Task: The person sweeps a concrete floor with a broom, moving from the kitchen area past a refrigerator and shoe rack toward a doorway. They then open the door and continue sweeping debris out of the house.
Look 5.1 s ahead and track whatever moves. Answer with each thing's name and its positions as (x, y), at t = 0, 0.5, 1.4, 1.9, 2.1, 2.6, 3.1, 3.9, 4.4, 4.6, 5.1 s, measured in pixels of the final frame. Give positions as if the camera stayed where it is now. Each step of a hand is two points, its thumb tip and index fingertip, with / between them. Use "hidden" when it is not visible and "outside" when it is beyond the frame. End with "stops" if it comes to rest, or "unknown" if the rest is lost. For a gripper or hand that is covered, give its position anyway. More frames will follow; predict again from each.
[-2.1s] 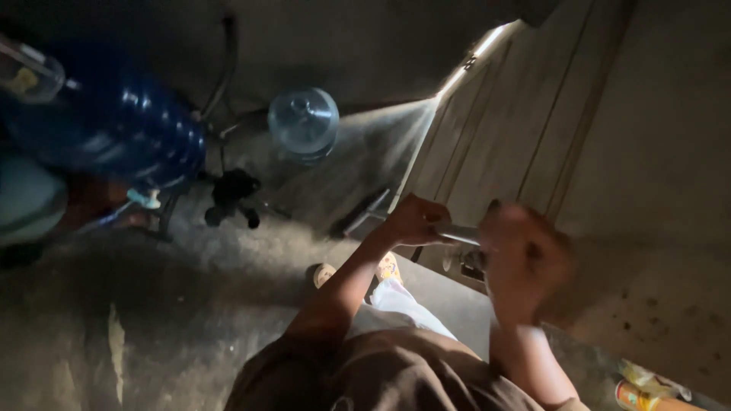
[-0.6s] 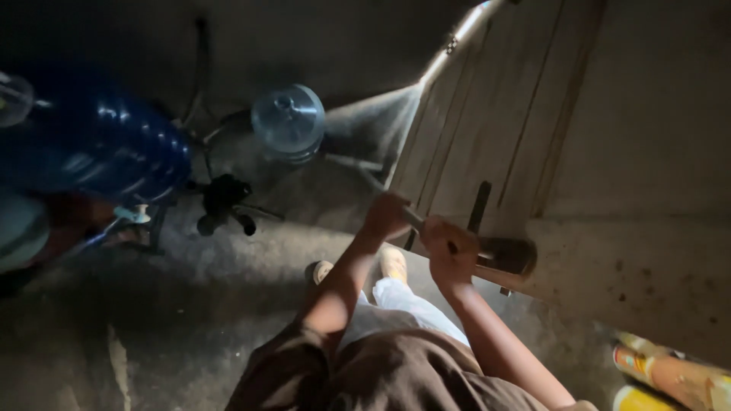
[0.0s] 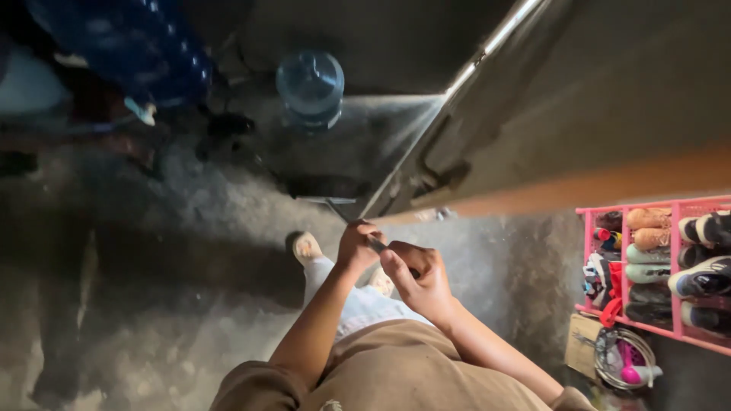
broom with grey handle and black bristles: (368, 239) (423, 307) (408, 301) (428, 330) (384, 295) (470, 271) (438, 302) (553, 294) (594, 201) (539, 169) (595, 111)
white panelled wooden door: (525, 131) (525, 131) (455, 124) (317, 38) stops
left hand: (382, 233)/(374, 240) (439, 315)/(445, 302) (428, 302)/(424, 301) (445, 317)/(435, 312) (390, 281)/(390, 278) (481, 276)/(483, 274) (436, 306)/(436, 306) (544, 301)/(550, 301) (582, 229)/(563, 226) (532, 201)/(512, 200) (581, 160)/(555, 162)
right hand: (387, 252)/(395, 272) (484, 333)/(487, 354) (499, 230)/(446, 191) (604, 382)/(545, 358) (482, 290)/(475, 312) (502, 337)/(511, 351) (523, 289)/(512, 305) (644, 323)/(648, 350) (709, 243)/(708, 270) (612, 170)/(622, 195) outside/(726, 117)

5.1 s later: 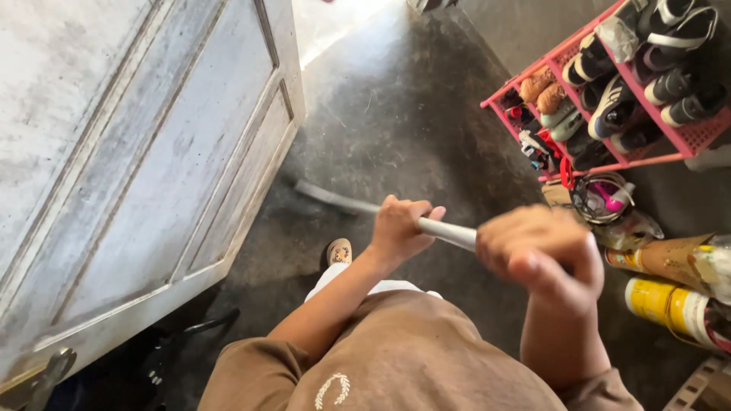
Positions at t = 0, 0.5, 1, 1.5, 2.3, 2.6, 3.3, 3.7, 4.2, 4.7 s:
broom with grey handle and black bristles: (411, 221) (402, 164) (441, 205) (534, 253) (593, 239) (546, 208) (586, 105) (516, 72) (647, 75) (577, 24)
left hand: (441, 210)/(423, 222) (426, 167)/(417, 174) (443, 226)/(444, 218) (550, 279)/(525, 277) (593, 275)/(591, 268) (534, 239)/(533, 240) (584, 154)/(585, 157) (515, 112)/(502, 115) (634, 113)/(643, 110) (562, 61)/(551, 63)
right hand: (515, 277)/(515, 279) (407, 214)/(435, 223) (482, 226)/(496, 239) (720, 353)/(708, 379) outside (619, 178)/(604, 195) outside/(705, 71) (570, 69)/(587, 84) (662, 28)/(664, 47) (656, 16)/(667, 28)

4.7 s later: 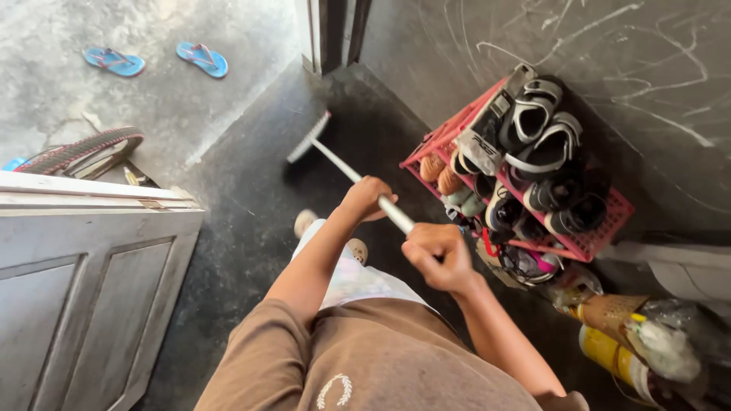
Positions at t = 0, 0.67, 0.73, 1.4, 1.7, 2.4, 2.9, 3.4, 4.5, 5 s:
broom with grey handle and black bristles: (375, 195) (358, 97) (354, 83) (357, 59) (408, 22) outside (313, 30) (335, 43) (207, 42) (203, 63)
left hand: (396, 201)/(386, 203) (390, 117)/(380, 123) (390, 112)/(381, 114) (394, 90)/(385, 96) (443, 60)/(445, 54) (412, 32)/outside (343, 53)/(343, 41) (363, 64)/(365, 52) (248, 40)/(245, 37) (244, 66)/(236, 43)
right hand: (410, 245)/(425, 259) (382, 113)/(412, 119) (392, 100)/(422, 107) (379, 55)/(411, 48) (489, 3)/(497, 2) outside (366, 2)/(378, 21) outside (199, 15)/(231, 13) outside

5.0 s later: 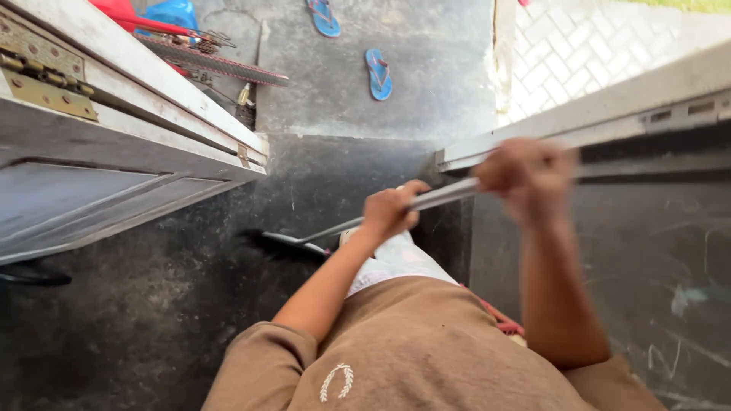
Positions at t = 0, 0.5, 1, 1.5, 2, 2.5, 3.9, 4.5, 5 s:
broom with grey handle and black bristles: (394, 209) (478, 129) (514, 115) (511, 89) (422, 47) outside (550, 30) (533, 26) outside
blue flip-flop: (378, 74) (378, 74) (378, 74) (378, 74) (378, 74) (416, 11) outside stops
left hand: (411, 203)/(423, 187) (490, 143)/(498, 125) (515, 138)/(528, 126) (510, 116)/(520, 97) (423, 72)/(433, 59) (481, 38)/(487, 37) (545, 78)/(545, 82) (515, 75)/(530, 65) outside
right hand: (510, 147)/(518, 186) (609, 125)/(590, 151) (565, 156)/(606, 171) (564, 95)/(593, 117) outside/(505, 10) outside (541, 14)/(560, 28) outside/(599, 9) outside

